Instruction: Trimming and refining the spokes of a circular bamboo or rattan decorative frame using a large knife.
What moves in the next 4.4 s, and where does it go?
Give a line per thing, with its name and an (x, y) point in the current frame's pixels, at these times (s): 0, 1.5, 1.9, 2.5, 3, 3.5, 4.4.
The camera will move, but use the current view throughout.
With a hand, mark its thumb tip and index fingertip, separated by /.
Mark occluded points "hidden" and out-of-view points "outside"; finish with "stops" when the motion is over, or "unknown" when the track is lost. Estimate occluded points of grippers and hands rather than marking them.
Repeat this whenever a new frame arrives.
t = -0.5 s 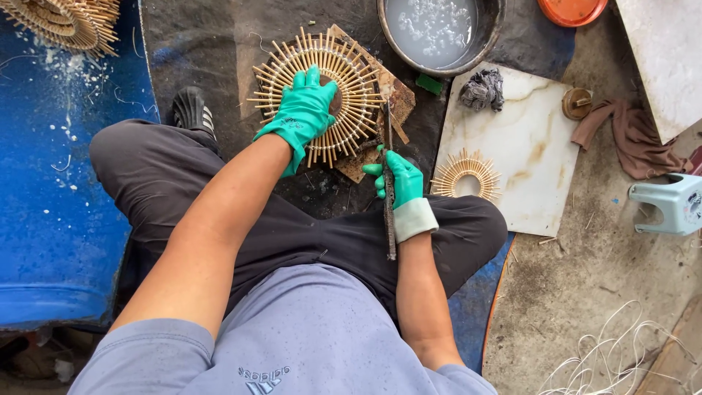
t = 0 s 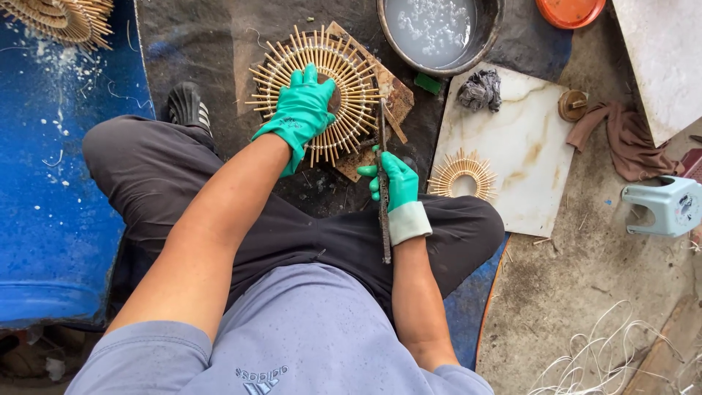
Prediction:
left hand: (333, 123)/(329, 86) (334, 120)/(328, 85) (333, 119)/(329, 86) (332, 122)/(331, 87) (327, 121)/(333, 95) (325, 117)/(332, 96) (313, 113)/(322, 63)

